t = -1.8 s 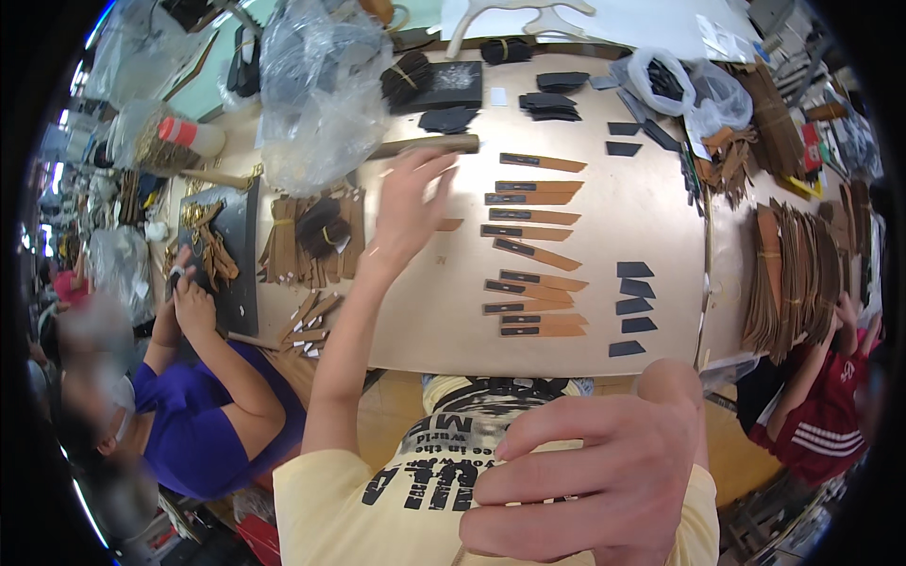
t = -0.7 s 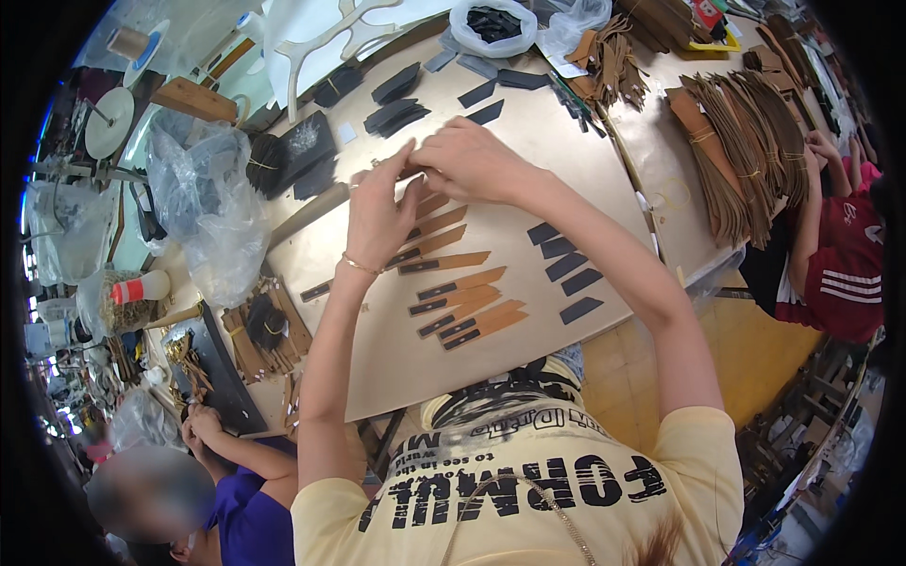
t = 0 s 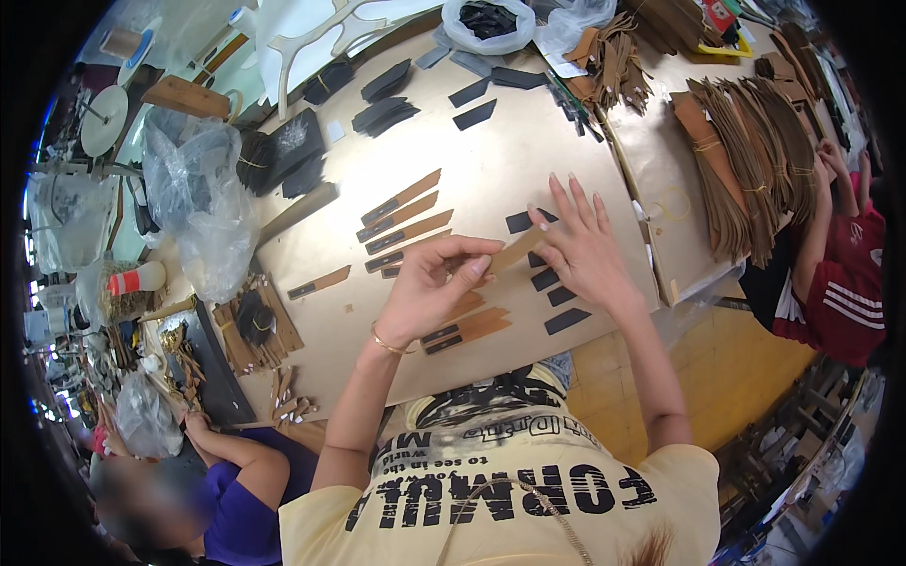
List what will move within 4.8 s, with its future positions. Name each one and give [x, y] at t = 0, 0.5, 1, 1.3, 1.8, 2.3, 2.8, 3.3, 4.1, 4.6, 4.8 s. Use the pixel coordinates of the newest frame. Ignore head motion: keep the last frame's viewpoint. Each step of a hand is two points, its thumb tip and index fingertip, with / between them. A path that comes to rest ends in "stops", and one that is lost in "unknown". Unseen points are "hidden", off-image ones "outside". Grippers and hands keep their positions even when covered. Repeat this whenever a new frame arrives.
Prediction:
tan leather strip with black patch: [505, 256] [520, 238] [517, 229] [517, 229] [523, 225] [528, 224] [528, 222] [512, 225] [526, 221] stops
small white label: [334, 129] [334, 129] [334, 129] [334, 129] [334, 129] [334, 129] [334, 129] [334, 129] [334, 129] [439, 181] [491, 211]
left hand: [487, 264]/[499, 249] [502, 238]/[493, 217] [497, 231]/[494, 219] [498, 229]/[494, 222] [499, 243]/[509, 227] [496, 246]/[507, 226] [498, 245]/[506, 226] [497, 226]/[497, 209] [434, 184]/[426, 176] [359, 151]/[358, 150] [492, 229]/[492, 224]
right hand: [536, 251]/[536, 207] [539, 234]/[540, 217] [537, 222]/[549, 202] [537, 222]/[552, 203] [544, 221]/[560, 197] [561, 213]/[580, 190] [562, 215]/[570, 194] [519, 253]/[514, 217] [538, 213]/[537, 205] stops

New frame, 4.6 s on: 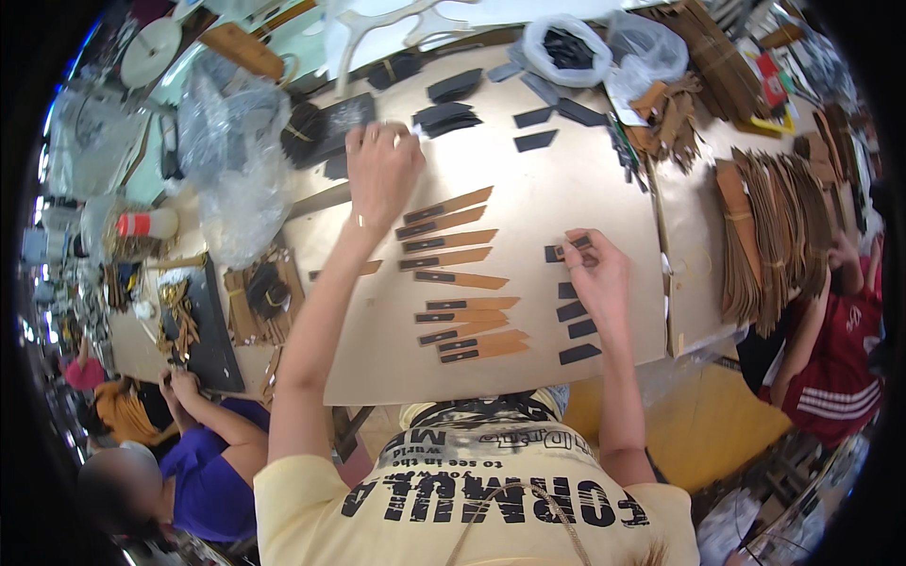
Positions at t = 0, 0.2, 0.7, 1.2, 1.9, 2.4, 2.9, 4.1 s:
tan leather strip with black patch: [556, 253] [556, 252] [560, 254] [548, 253] [558, 250] [280, 366] hidden hidden
small white label: [490, 198] [534, 237] [548, 246] [550, 244] hidden hidden hidden hidden
large clear plastic bag: [236, 158] [236, 158] [236, 158] [236, 158] [236, 158] [236, 158] [224, 146] [263, 118]
left hand: [412, 147]/[412, 146] [528, 253]/[530, 248] [542, 272]/[545, 260] [524, 280]/[530, 272] [541, 258]/[528, 252] [271, 382]/[260, 377] [228, 188]/[230, 172] [293, 139]/[295, 138]
right hand: [570, 247]/[571, 239] [568, 248]/[570, 238] [567, 248]/[569, 234] [561, 284]/[545, 263] [571, 252]/[575, 246] [442, 223]/[445, 215] [256, 229]/[263, 203] [305, 253]/[304, 239]

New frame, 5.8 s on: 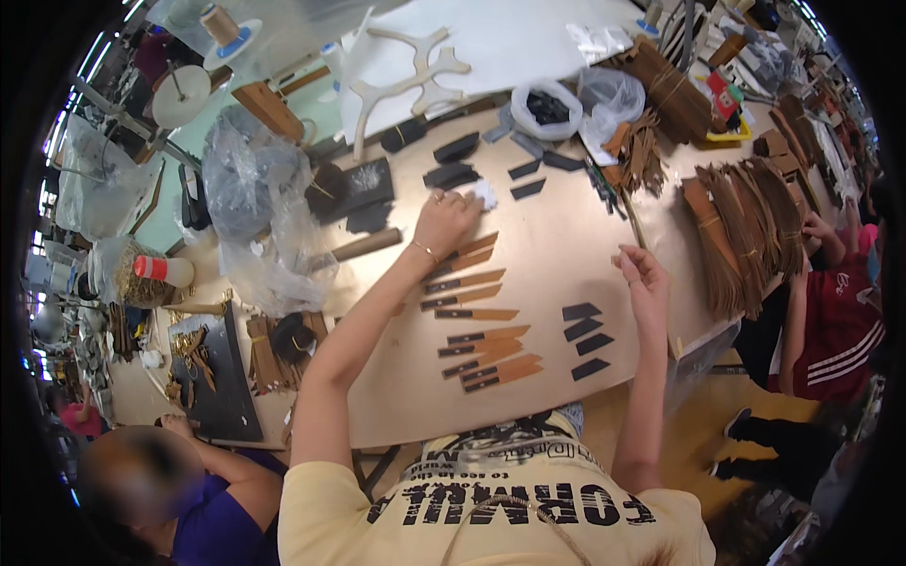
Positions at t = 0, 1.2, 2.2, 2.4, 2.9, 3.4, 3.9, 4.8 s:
tan leather strip with black patch: [503, 376] [511, 391] [516, 397] [520, 401] [524, 354] [439, 425] [454, 414] [454, 414]
black angled piece: [524, 170] [524, 170] [520, 174] [528, 189] [551, 235] [547, 226] stops
black angled piece: [527, 190] [527, 190] [523, 190] [520, 200] [554, 272] stops
stack of black angled pieces: [563, 161] [563, 161] [563, 161] [563, 161] [563, 161] [556, 158] [526, 222] [533, 218]
left hand: [470, 212]/[480, 199] [497, 394]/[496, 373] [506, 406]/[507, 392] [506, 407]/[511, 398] [510, 361]/[513, 352] [422, 431]/[429, 419] [479, 315]/[471, 288] [530, 224]/[538, 227]
right hand: [624, 258]/[620, 249] [533, 408]/[531, 391] [519, 201]/[522, 166] [502, 211]/[511, 167] [549, 245]/[549, 213] [565, 173]/[557, 158] [543, 236]/[533, 220] [544, 231]/[542, 214]

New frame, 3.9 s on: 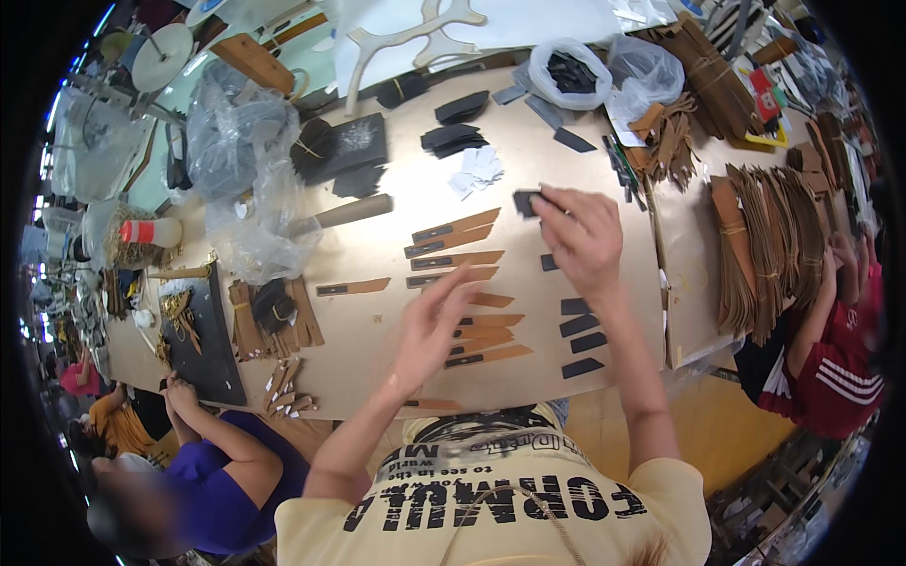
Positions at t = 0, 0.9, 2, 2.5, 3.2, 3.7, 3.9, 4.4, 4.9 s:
stack of black angled pieces: [532, 204] [542, 198] [538, 195] [510, 179] [524, 179] [487, 172] [518, 188] [545, 216] [549, 218]
black angled piece: hidden hidden hidden hidden [553, 182] [541, 159] stops
left hand: [469, 301]/[464, 267] [537, 204]/[546, 207] [540, 209]/[537, 200] [501, 194]/[503, 192] [511, 191]/[514, 192] [472, 183]/[479, 182] [501, 198]/[509, 200] [537, 226]/[542, 221] [541, 227]/[549, 225]
right hand: [550, 220]/[541, 202] [552, 214]/[553, 195] [554, 207]/[549, 200] [540, 197]/[546, 194] [565, 200]/[566, 190] [532, 172]/[544, 175] [562, 194]/[564, 184] [551, 234]/[555, 218] [560, 241]/[561, 224]

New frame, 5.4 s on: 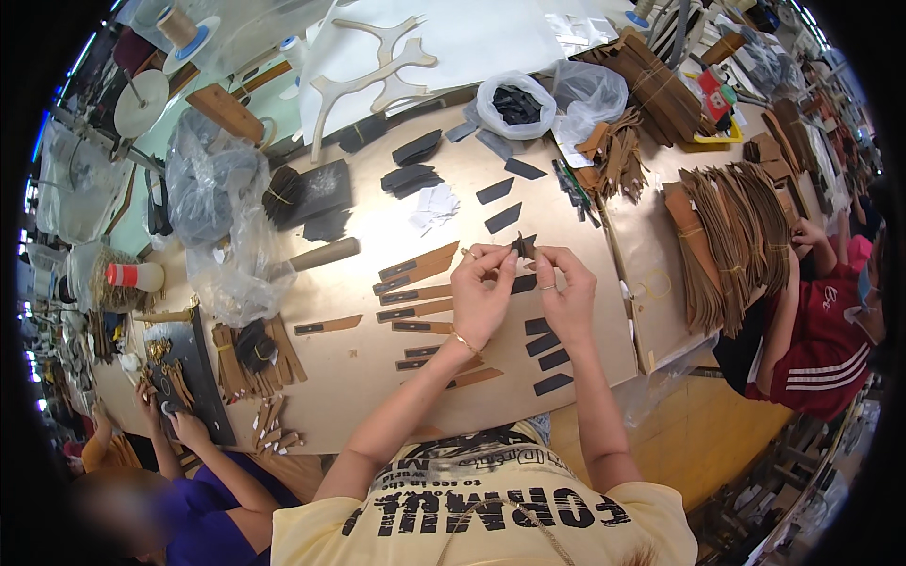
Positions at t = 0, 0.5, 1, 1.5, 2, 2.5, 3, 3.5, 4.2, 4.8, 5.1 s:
tan leather strip with black patch: [419, 434] [419, 434] [419, 434] [419, 434] [412, 431] [438, 435] [517, 373] [519, 325] [511, 292] stops
stack of black angled pieces: [521, 246] [513, 232] [416, 139] hidden hidden hidden hidden hidden hidden hidden hidden
black angled piece: hidden [558, 239] [572, 262] [581, 258] stops
black angled piece: [524, 168] [524, 168] [524, 168] [520, 166] [569, 213] [563, 218] stops
left hand: [514, 257]/[515, 248] [500, 234]/[507, 238] [395, 136]/[400, 140] [355, 177]/[320, 156] [416, 440]/[411, 424] [427, 441]/[422, 433] [508, 405]/[508, 348] [503, 331]/[505, 326] [490, 303]/[488, 294] stops
right hand: [537, 259]/[536, 253] [581, 250]/[576, 245] [567, 269]/[573, 261] [518, 172]/[532, 164] [575, 204]/[580, 187] [453, 448]/[454, 385] [541, 382]/[546, 333] [544, 328]/[546, 316] [535, 294]/[549, 264] stops

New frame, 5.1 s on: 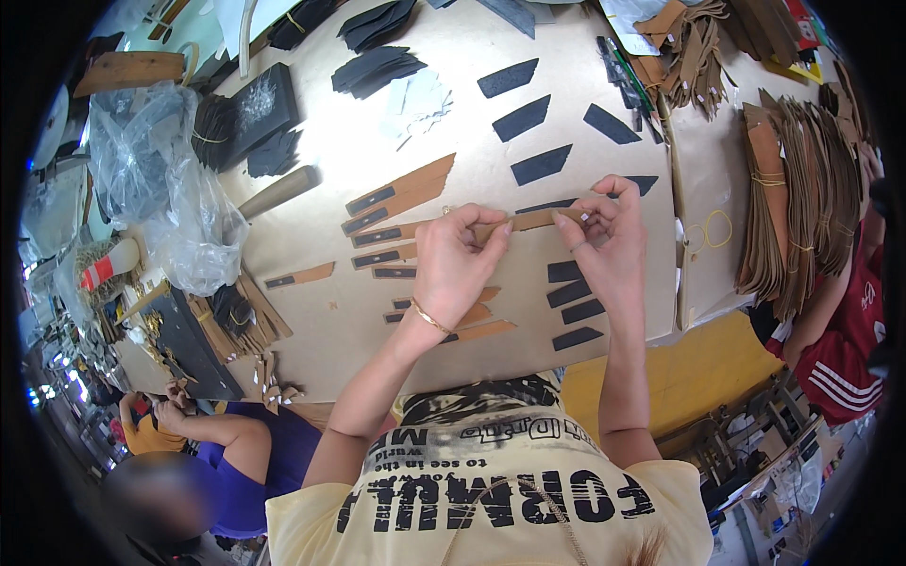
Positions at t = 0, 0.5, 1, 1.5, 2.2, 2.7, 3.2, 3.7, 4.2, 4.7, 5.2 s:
left hand: [502, 226]/[497, 224] [505, 220]/[503, 222] [500, 222]/[496, 222] [511, 231]/[513, 213] [508, 255]/[513, 211] [505, 252]/[513, 213] [507, 250]/[514, 213] [504, 229]/[518, 203] [523, 221]/[526, 198] [522, 221]/[519, 210] [525, 218]/[517, 212]
right hand: [562, 218]/[593, 190] [560, 213]/[593, 193] [560, 212]/[593, 192] [562, 212]/[593, 189] [563, 229]/[567, 216] [575, 210]/[602, 206] [570, 210]/[600, 204] [543, 245]/[536, 211] [551, 218]/[554, 214] stops

